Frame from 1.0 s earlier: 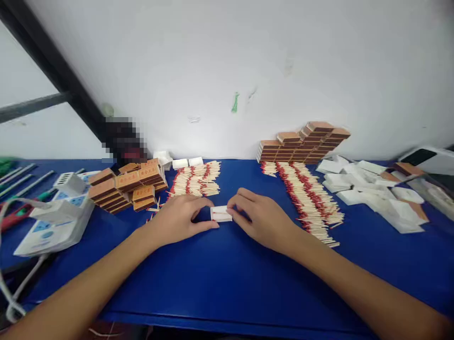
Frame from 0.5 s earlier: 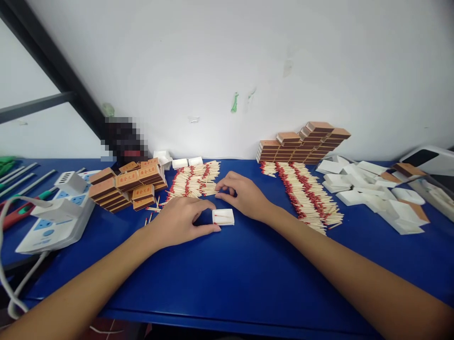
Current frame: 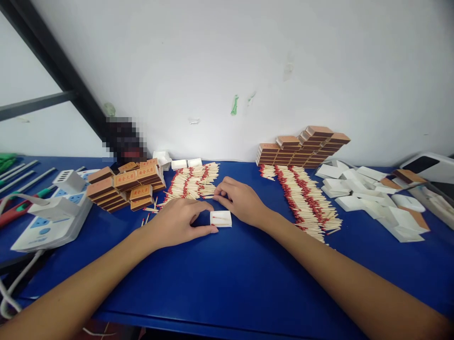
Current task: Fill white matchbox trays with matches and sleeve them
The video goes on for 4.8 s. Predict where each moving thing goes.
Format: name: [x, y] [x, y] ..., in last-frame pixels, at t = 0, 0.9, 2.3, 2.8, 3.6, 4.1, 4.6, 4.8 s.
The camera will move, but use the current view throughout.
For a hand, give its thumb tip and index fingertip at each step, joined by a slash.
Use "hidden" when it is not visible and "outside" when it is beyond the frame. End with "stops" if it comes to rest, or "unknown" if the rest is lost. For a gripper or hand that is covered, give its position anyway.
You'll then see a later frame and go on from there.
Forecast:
white matchbox tray: [221, 219] [216, 212] [219, 219] [219, 220] [222, 228] [221, 222] stops
red-tipped match: [209, 197] [222, 198] [218, 217] hidden hidden hidden hidden hidden
red-tipped match: hidden [220, 196] [220, 196] [220, 196] [220, 201] [221, 207] [217, 220] hidden
left hand: [217, 230]/[212, 215] [212, 221]/[209, 206] [213, 228]/[212, 212] [214, 230]/[213, 213] [217, 241]/[213, 223] [211, 231]/[213, 216] stops
right hand: [217, 196]/[217, 197] [231, 197]/[232, 201] [225, 214]/[227, 217] [226, 214]/[226, 218] [227, 202]/[229, 204] [230, 207]/[234, 210] [225, 215]/[229, 220] [227, 217]/[229, 222]

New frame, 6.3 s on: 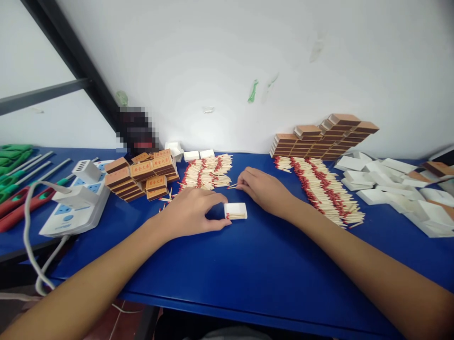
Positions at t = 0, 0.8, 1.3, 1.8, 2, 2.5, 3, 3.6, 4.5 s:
right hand: [240, 185]/[242, 188] [244, 194]/[247, 196] [233, 189]/[233, 191] [229, 188]/[228, 190] [230, 188]/[230, 189] [230, 188]/[227, 188] [231, 188]/[234, 190] [236, 189]/[239, 190] [234, 188]/[228, 187]

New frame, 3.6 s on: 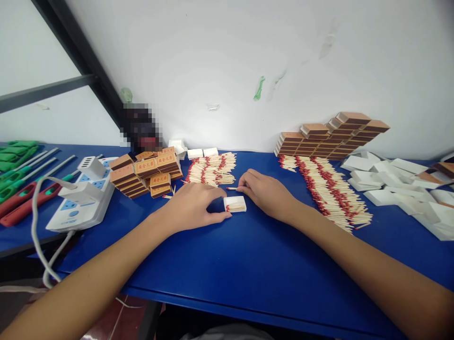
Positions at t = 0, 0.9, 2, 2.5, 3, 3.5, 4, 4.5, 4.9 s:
red-tipped match: hidden hidden [227, 184] [231, 186] [234, 190] hidden hidden hidden hidden
right hand: [239, 187]/[243, 189] [238, 186]/[232, 186] [235, 186]/[236, 188] [237, 186]/[241, 187] [239, 190]/[244, 191] [238, 185]/[231, 183] [236, 186]/[234, 187] stops

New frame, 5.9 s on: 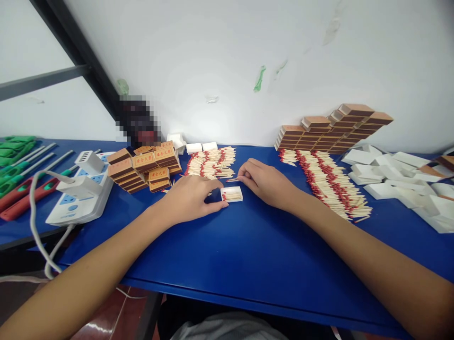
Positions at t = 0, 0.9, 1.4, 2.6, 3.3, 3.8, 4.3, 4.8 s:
right hand: [240, 177]/[240, 179] [238, 180]/[239, 180] [239, 178]/[242, 180] [235, 181]/[222, 181] [232, 182]/[231, 183] [243, 180]/[244, 181] [242, 182]/[243, 185] [238, 180]/[231, 178]

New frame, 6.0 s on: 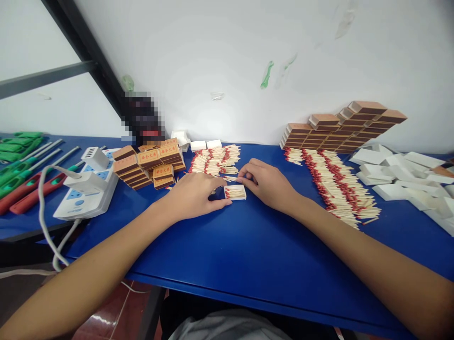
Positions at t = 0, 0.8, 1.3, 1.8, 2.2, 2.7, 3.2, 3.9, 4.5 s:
red-tipped match: hidden hidden hidden hidden hidden [233, 177] [233, 177] [235, 191] hidden
right hand: [239, 178]/[241, 180] [242, 178]/[245, 179] [242, 185]/[245, 189] [235, 184]/[238, 184] [236, 182]/[238, 183] [241, 178]/[243, 179] [240, 178]/[243, 179] [244, 188]/[246, 191] [230, 182]/[231, 182]

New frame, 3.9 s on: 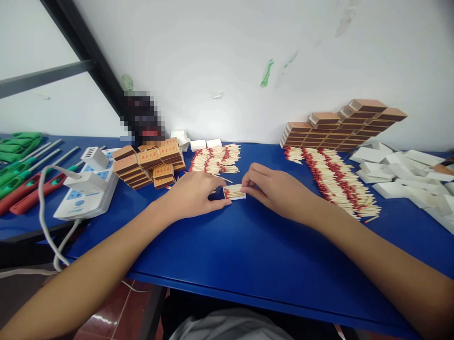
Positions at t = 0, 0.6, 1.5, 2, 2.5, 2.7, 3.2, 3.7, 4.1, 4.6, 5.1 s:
red-tipped match: hidden hidden [229, 174] [231, 175] [235, 177] [233, 190] hidden hidden hidden hidden hidden
right hand: [245, 187]/[247, 190] [231, 181]/[232, 181] [237, 175]/[238, 176] [238, 176]/[241, 177] [244, 176]/[247, 179] [242, 188]/[244, 190] [241, 189]/[241, 191] [240, 192]/[241, 194] [239, 192]/[241, 193] [239, 191]/[240, 194] [239, 186]/[239, 188]

